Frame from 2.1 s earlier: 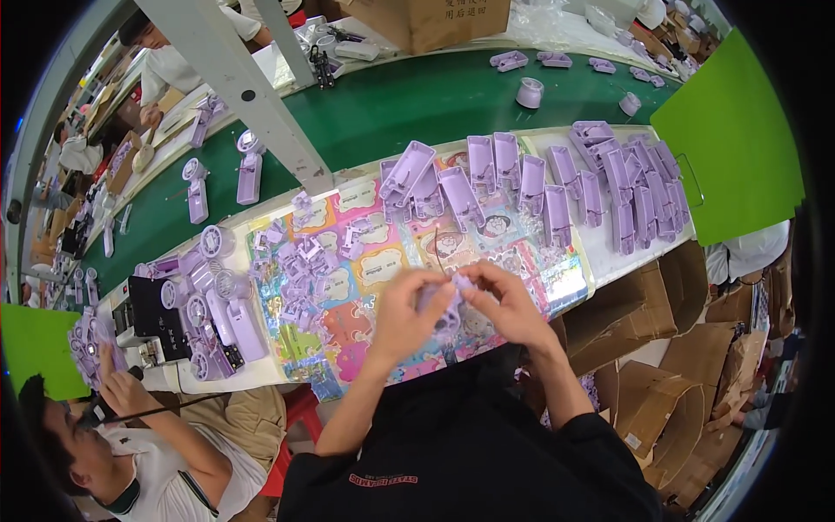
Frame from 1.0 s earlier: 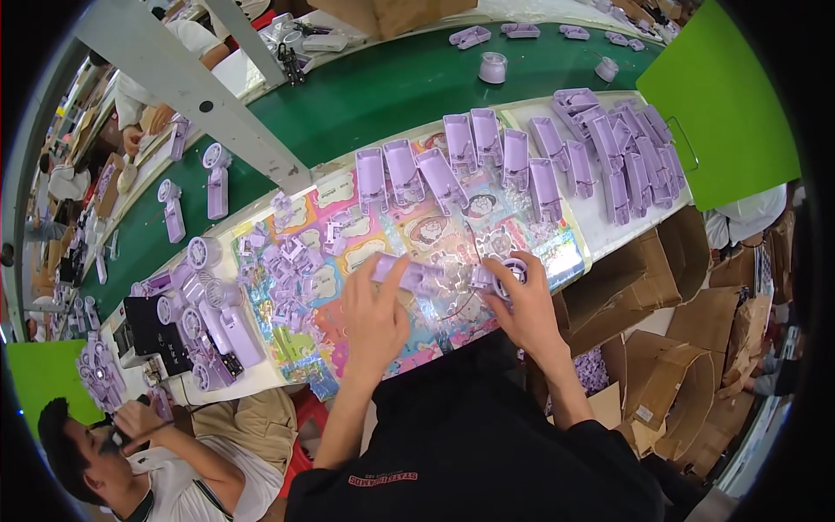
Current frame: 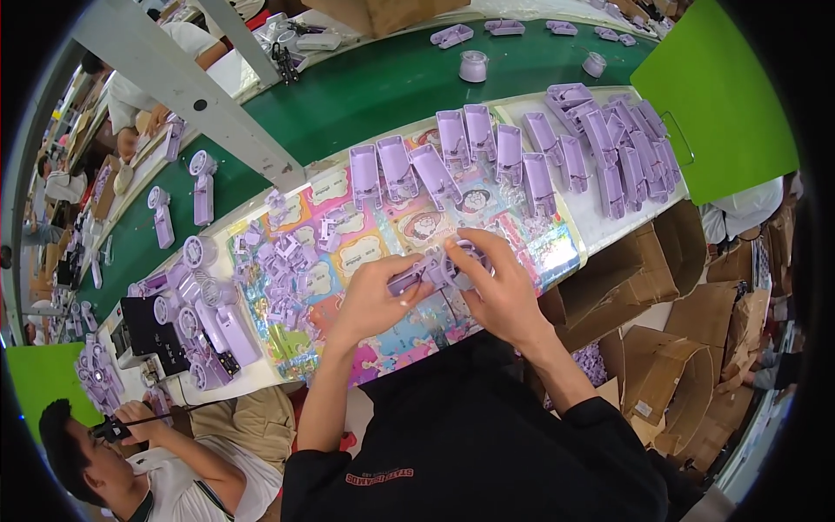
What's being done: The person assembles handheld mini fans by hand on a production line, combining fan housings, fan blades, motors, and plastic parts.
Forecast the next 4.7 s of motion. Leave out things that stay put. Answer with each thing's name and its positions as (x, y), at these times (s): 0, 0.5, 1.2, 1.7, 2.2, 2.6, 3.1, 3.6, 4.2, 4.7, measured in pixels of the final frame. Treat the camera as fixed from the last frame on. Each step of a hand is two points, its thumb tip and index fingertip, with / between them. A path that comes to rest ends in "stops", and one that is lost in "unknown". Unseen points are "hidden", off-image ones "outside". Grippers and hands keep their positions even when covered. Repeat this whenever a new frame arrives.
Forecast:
round purple fan head: (463, 262) (430, 174) (292, 85) stops
purple fan handle shell: (415, 275) (387, 210) (301, 111) stops
round purple fan head: (474, 67) (474, 67) (474, 67) (474, 67) (474, 67) (474, 67) (474, 67) (414, 73) (396, 64) (383, 253)
small purple hinge piece: hidden hidden hidden hidden hidden (445, 258) (444, 246) (403, 85) (393, 80) (420, 282)
left hand: (428, 292)/(424, 262) (402, 216)/(395, 199) (320, 121)/(292, 105) (323, 238)/(329, 205) (316, 225)/(322, 206) (432, 244)/(437, 230) (389, 237)/(386, 232) (394, 230)/(392, 227) (394, 228)/(389, 221) (453, 282)/(400, 240)
right hand: (473, 285)/(448, 243) (459, 237)/(477, 195) (446, 248)/(445, 239) (445, 248)/(444, 239) (441, 249)/(442, 240) (433, 266)/(440, 235) (452, 254)/(441, 224) (414, 87)/(409, 73) (395, 93)/(389, 84) (437, 285)/(414, 280)

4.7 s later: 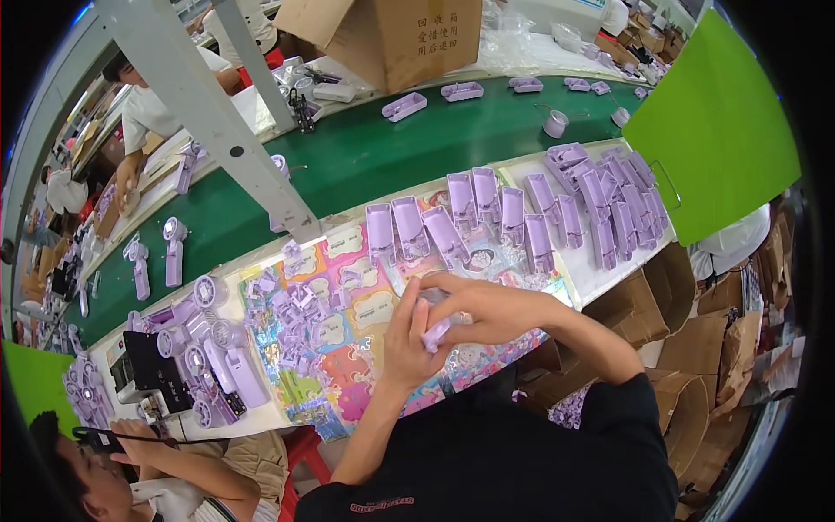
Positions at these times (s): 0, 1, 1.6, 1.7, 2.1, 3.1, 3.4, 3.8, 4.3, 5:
round purple fan head: (434, 320) (376, 339) (379, 340) (383, 342) (385, 345) (420, 357) (457, 341) (481, 319) (488, 330) (476, 317)
purple fan handle shell: (380, 232) (380, 232) (380, 232) (380, 232) (380, 232) (380, 232) (380, 232) (378, 245) (394, 284) (423, 319)
small purple hinge piece: (434, 337) (465, 299) (433, 328) (427, 330) (415, 331) (443, 343) (462, 304) (460, 313) (456, 324) (444, 314)
left hand: (461, 336)/(417, 299) (346, 325)/(370, 313) (363, 326)/(377, 316) (375, 327)/(381, 318) (396, 332)/(381, 322) (431, 341)/(427, 339) (393, 280)/(393, 267) (360, 256)/(360, 244) (378, 305)/(393, 262) (413, 344)/(429, 292)
right hand: (450, 339)/(429, 334) (472, 304)/(465, 290) (445, 334)/(436, 328) (440, 335)/(430, 330) (421, 344)/(422, 321) (444, 350)/(442, 333) (465, 301)/(458, 295) (460, 295)/(477, 275) (476, 341)/(470, 315) (471, 325)/(451, 306)

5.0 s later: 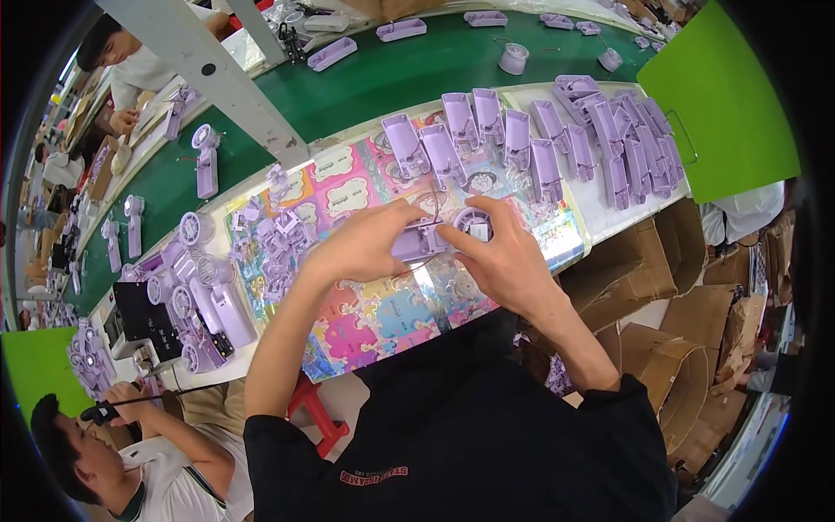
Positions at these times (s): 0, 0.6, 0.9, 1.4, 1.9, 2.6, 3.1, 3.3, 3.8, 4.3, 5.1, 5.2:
round purple fan head: (472, 228) (468, 215) (471, 207) (377, 53) (345, 44) stops
purple fan handle shell: (416, 241) (416, 227) (421, 226) (349, 104) (260, 152) stops
small purple hinge piece: (440, 238) (438, 226) (440, 217) (360, 83) hidden hidden hidden hidden hidden hidden hidden hidden
purple fan handle shell: (331, 54) (331, 54) (331, 54) (331, 54) (331, 54) (397, 21) (411, 22) (429, 47) (380, 143) (375, 159) stops
purple fan handle shell: (402, 30) (402, 30) (402, 30) (402, 30) (402, 30) (402, 30) (386, 23) (406, 39) (354, 127) (349, 136) (341, 150) (340, 152)
purple fan handle shell: (485, 18) (485, 18) (485, 18) (485, 18) (485, 18) (485, 18) (485, 18) (485, 18) (485, 18) (469, 4) (414, 29) (335, 125)
left hand: (407, 272)/(425, 215) (433, 245)/(431, 217) (431, 231)/(431, 206) (363, 89)/(363, 85) (302, 90)/(278, 86) (330, 74)/(333, 65) (378, 57)/(368, 50) (401, 81)/(380, 74) (368, 144)/(343, 141) (426, 36)/(440, 18) (371, 127)/(366, 69) (340, 198)/(311, 150)
right hand: (471, 251)/(448, 228) (478, 245)/(447, 224) (471, 230)/(453, 194) (396, 273)/(386, 261) (334, 275)/(325, 266) (327, 281)/(319, 274) (328, 283)/(319, 276) (324, 285)/(316, 281) (329, 286)/(322, 283) (321, 289)/(313, 287) (329, 273)/(320, 266) (334, 267)/(319, 255)

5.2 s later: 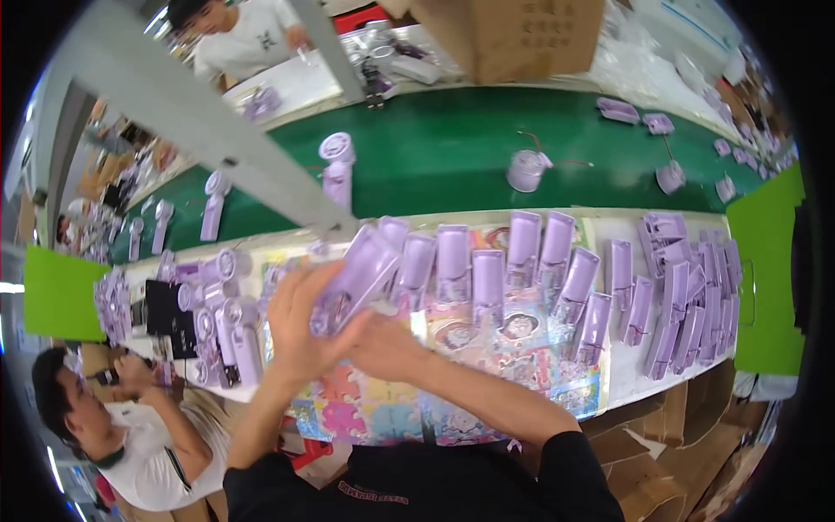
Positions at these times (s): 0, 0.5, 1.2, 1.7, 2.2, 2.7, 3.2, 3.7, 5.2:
purple fan handle shell: (355, 281) (343, 397) (411, 275) (405, 275) (405, 275) (405, 275) (405, 275) (405, 275) (418, 269)
round purple fan head: (526, 170) (526, 170) (526, 170) (495, 174) (397, 365) (412, 375) (419, 374) (397, 374) (454, 398)
small purple hinge piece: hidden hidden (480, 365) (470, 368) (488, 365) (475, 363) (447, 375) (425, 356) hidden
left hand: (363, 313)/(340, 266) (369, 404)/(338, 392) (474, 223)/(471, 194) (497, 174)/(505, 165) (420, 377)/(398, 334) (417, 372)/(417, 347) (423, 373)/(421, 346) (392, 370)/(409, 349) (388, 272)/(446, 265)
right hand: (351, 350)/(340, 334) (388, 343)/(378, 329) (475, 367)/(485, 345) (467, 365)/(474, 348) (481, 365)/(488, 355) (481, 364)/(484, 348) (444, 378)/(453, 359) (420, 365)/(425, 342) (444, 363)/(458, 349)

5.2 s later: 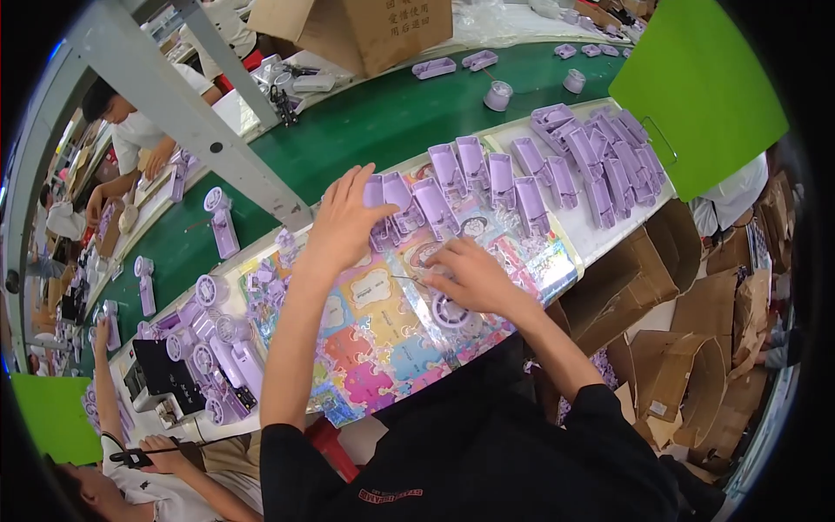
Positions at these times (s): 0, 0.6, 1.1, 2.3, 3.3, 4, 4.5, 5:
purple fan handle shell: (374, 206) (394, 244) (416, 288) (351, 167) (312, 172) (288, 164) stops
round purple fan head: (451, 309) (481, 291) (473, 287) (377, 123) (309, 136) (278, 135) stops
small purple hinge piece: hidden (456, 273) (446, 287) (365, 147) (309, 154) (285, 155) stops
left hand: (351, 230)/(394, 204) (396, 266)/(389, 228) (411, 310)/(415, 267) (357, 158)/(350, 154) (311, 154)/(298, 167) (347, 234)/(331, 205) (318, 282)/(304, 256) (312, 276)/(308, 259)
right hand: (428, 283)/(434, 270) (468, 314)/(461, 280) (473, 310)/(445, 293) (461, 275)/(462, 256) (454, 275)/(452, 265) stops

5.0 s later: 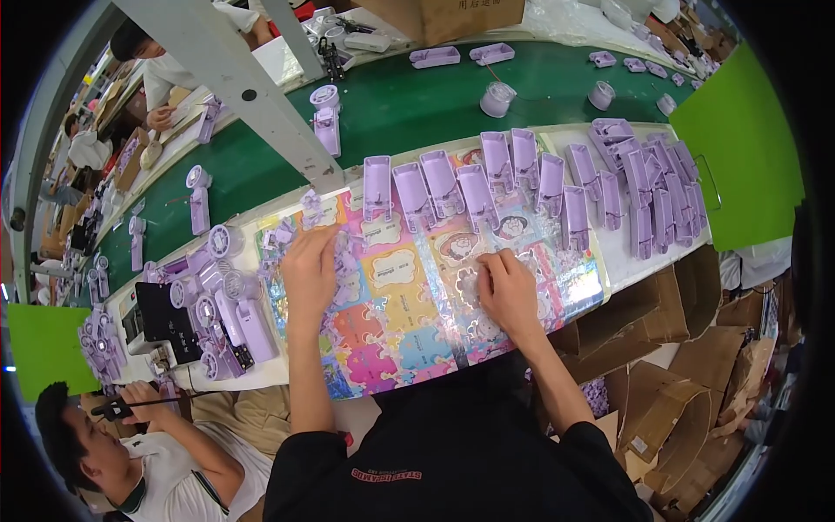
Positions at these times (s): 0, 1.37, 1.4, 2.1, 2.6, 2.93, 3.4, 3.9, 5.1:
round purple fan head: (497, 99) (508, 93) (501, 88) (437, 229) (432, 321) (428, 324) (479, 285) (516, 270) (517, 272)
small purple hinge piece: hidden (496, 262) (492, 261) (530, 246) (450, 284) (447, 297) (493, 273) (515, 265) (511, 266)
purple fan handle shell: (434, 57) (434, 57) (434, 57) (434, 57) (434, 57) (434, 57) (434, 57) (382, 66) (409, 137)
purple fan handle shell: (492, 54) (492, 54) (492, 54) (492, 54) (492, 54) (492, 54) (492, 54) (492, 54) (451, 133)
left hand: (335, 244)/(333, 226) (499, 128)/(498, 108) (496, 120)/(493, 99) (433, 231)/(418, 201) (442, 309)/(431, 277) (434, 300)/(431, 296) (479, 271)/(472, 268) (373, 94)/(367, 66) (411, 179)/(396, 167)
right hand: (484, 270)/(484, 261) (489, 266)/(496, 254) (488, 266)/(494, 254) (528, 254)/(526, 238) (452, 285)/(451, 273) (445, 309)/(444, 293) (492, 281)/(490, 270) (516, 267)/(521, 258) (513, 265)/(517, 256)

